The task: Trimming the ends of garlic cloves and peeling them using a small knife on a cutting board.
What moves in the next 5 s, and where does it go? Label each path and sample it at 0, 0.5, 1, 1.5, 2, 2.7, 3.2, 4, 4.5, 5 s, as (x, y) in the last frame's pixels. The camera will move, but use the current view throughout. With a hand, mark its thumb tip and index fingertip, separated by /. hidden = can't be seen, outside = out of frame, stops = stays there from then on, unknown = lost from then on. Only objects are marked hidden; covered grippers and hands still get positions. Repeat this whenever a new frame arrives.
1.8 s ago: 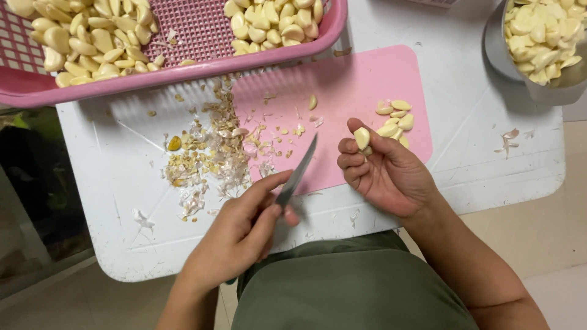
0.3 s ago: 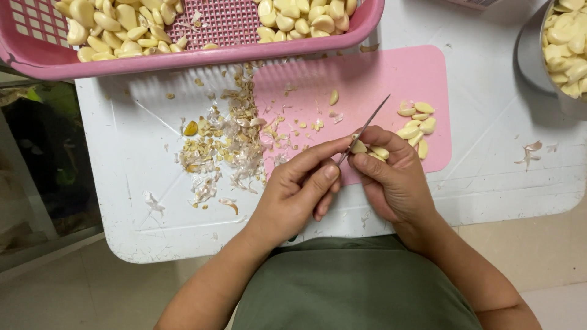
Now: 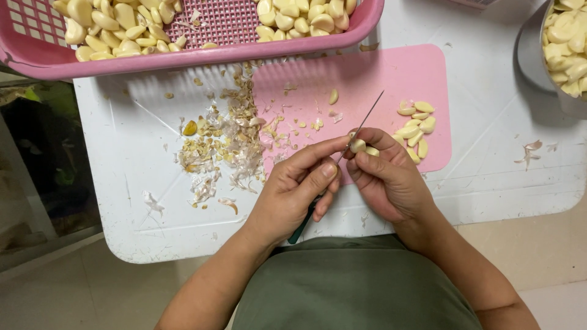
small knife with green handle: (338, 163) (330, 155) (348, 167) (332, 156) (342, 165) (343, 178) (347, 169) (321, 154) (323, 156) (337, 171)
left hand: (333, 168)/(349, 140) (327, 168)/(335, 130) (343, 180)/(354, 143) (328, 164)/(343, 133) (338, 177)/(350, 141) (338, 190)/(348, 146) (335, 183)/(351, 148) (320, 165)/(330, 133) (321, 169)/(331, 138) (328, 185)/(344, 151)
right hand: (359, 158)/(359, 138) (364, 151)/(356, 131) (362, 155)/(357, 136) (359, 152)/(353, 138) (363, 150)/(354, 130) (371, 143)/(354, 129) (360, 154)/(351, 133) (363, 151)/(346, 138) (364, 149)/(347, 136) (361, 153)/(347, 141)

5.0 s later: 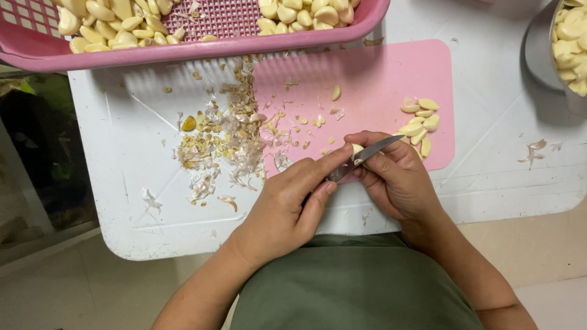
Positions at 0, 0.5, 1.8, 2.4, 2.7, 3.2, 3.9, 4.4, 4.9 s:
small knife with green handle: (340, 171) (317, 155) (331, 164) (297, 151) (288, 150) (279, 146) (298, 149) (329, 163) (375, 174)
small handful of garlic cloves: (358, 149) (355, 152) (363, 152) (346, 81) (336, 99) hidden hidden hidden hidden
pale garlic clove: (410, 107) (410, 107) (410, 107) (410, 107) (410, 107) (410, 107) (415, 106) (411, 119) (380, 136)
left hand: (330, 186)/(348, 151) (315, 167)/(326, 135) (326, 177)/(340, 146) (288, 160)/(295, 127) (281, 161)/(286, 127) (274, 157)/(275, 123) (293, 159)/(297, 128) (324, 174)/(332, 142) (368, 187)/(377, 140)
right hand: (365, 152)/(350, 139) (364, 151)/(348, 140) (352, 159)/(347, 130) (331, 91)/(329, 80) (320, 113)/(315, 101) unknown

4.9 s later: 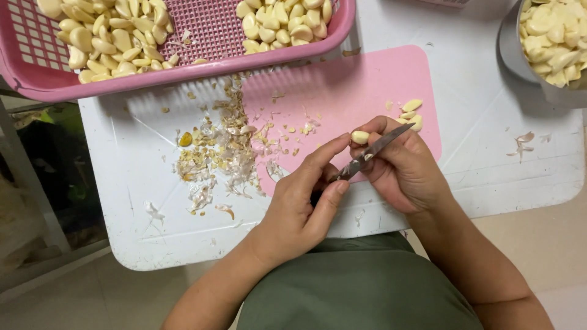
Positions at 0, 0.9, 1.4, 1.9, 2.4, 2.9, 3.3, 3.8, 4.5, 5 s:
small knife with green handle: (348, 171) (342, 173) (339, 170) (332, 165) (319, 160) (335, 169) (314, 156) (333, 172) (328, 168) (304, 160)
pale garlic clove: (360, 138) (357, 143) (354, 144) (353, 146) (351, 148) (345, 146) (349, 144) (349, 143) (346, 152) (346, 144)
left hand: (342, 183)/(347, 140) (335, 188)/(342, 146) (330, 186)/(342, 149) (325, 179)/(340, 147) (317, 174)/(329, 142) (327, 183)/(339, 148) (312, 169)/(321, 136) (328, 186)/(335, 147) (322, 179)/(336, 147) (304, 169)/(315, 134)
right hand: (368, 137)/(366, 135) (362, 152)/(358, 128) (359, 153)/(353, 134) (360, 155)/(355, 130) (356, 155)/(348, 130) (354, 157)/(341, 136) (357, 149)/(347, 127) (354, 151)/(347, 129) (348, 155)/(349, 139) (352, 151)/(352, 138)

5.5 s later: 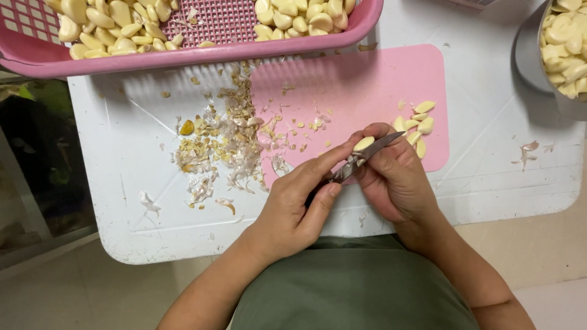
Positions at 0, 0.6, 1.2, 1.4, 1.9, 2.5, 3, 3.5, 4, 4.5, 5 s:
small knife with green handle: (344, 172) (348, 167) (345, 174) (344, 174) (341, 171) (327, 173) (338, 172) (315, 148) (319, 172) (322, 180) (323, 177)
pale garlic clove: (363, 144) (366, 144) (359, 152) (358, 155) (355, 156) hidden hidden (461, 105) (381, 130) (360, 145) (359, 144)
left hand: (336, 186)/(349, 146) (335, 185)/(352, 150) (336, 189)/(348, 149) (335, 189)/(349, 154) (332, 185)/(341, 158) (323, 184)/(329, 162) (332, 183)/(337, 166) (312, 160)/(314, 139) (323, 178)/(329, 150) (315, 193)/(329, 172) (316, 193)/(331, 170)
right hand: (368, 149)/(365, 133) (372, 153)/(369, 133) (361, 162)/(371, 131) (362, 163)/(382, 124) (361, 167)/(384, 121) (337, 172)/(357, 124) (349, 175)/(343, 125) (445, 107)/(440, 96) (385, 134)/(392, 132) (361, 147)/(361, 145) (361, 146)/(360, 142)

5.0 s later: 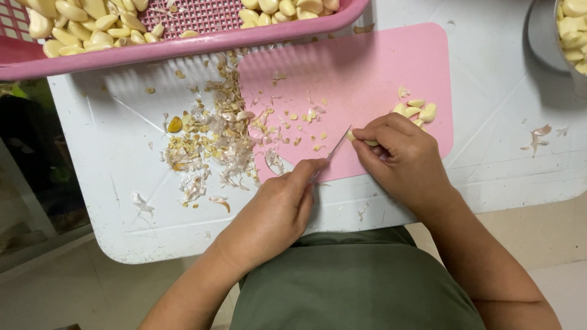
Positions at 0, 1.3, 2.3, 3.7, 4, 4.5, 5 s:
small knife with green handle: (316, 173) (298, 178) (322, 171) (340, 170) (339, 169) (342, 166) (348, 168)
few plump garlic cloves: hidden (407, 137) (379, 145) (359, 141) stops
left hand: (310, 190)/(325, 166) (293, 196)/(303, 168) (322, 181)/(329, 150) (336, 184)/(346, 143) (336, 183)/(347, 146) (338, 179)/(345, 151) (339, 185)/(351, 160)
right hand: (356, 139)/(356, 135) (419, 127)/(402, 123) (381, 149)/(373, 145) (361, 146)/(357, 143) (360, 146)/(359, 141) (359, 152)/(359, 140) (363, 151)/(355, 135)

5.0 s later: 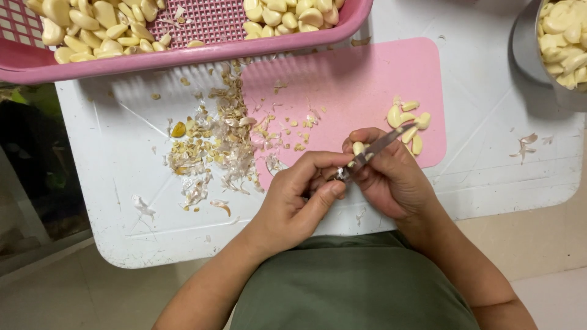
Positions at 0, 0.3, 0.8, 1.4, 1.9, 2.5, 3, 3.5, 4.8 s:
small knife with green handle: (349, 170) (320, 160) (310, 152) (335, 168) (338, 175) (325, 164) (331, 173) (322, 171) (291, 172)
left hand: (340, 186)/(351, 162) (319, 173)/(327, 139) (309, 166)/(315, 132) (326, 182)/(338, 148) (334, 188)/(343, 145) (324, 178)/(339, 145) (327, 181)/(345, 149) (319, 178)/(338, 150) (290, 183)/(298, 151)
right hand: (362, 155)/(354, 140) (369, 159)/(356, 133) (365, 158)/(356, 130) (360, 156)/(352, 122) (350, 159)/(354, 117) (350, 162)/(356, 116) (352, 161)/(356, 117) (359, 157)/(356, 121) outside

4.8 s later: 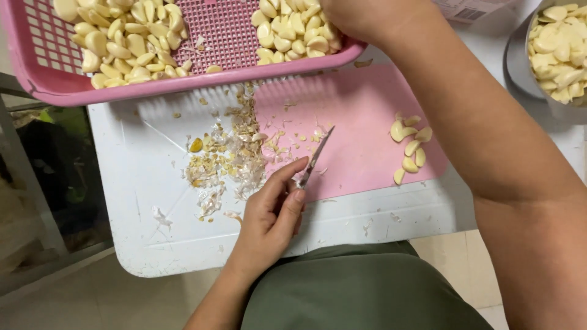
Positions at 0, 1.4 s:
small knife with green handle: (302, 182) (323, 186)
left hand: (301, 192)/(308, 162) (324, 198)/(330, 166)
right hand: (368, 19)/(368, 30) (408, 140)/(395, 125)

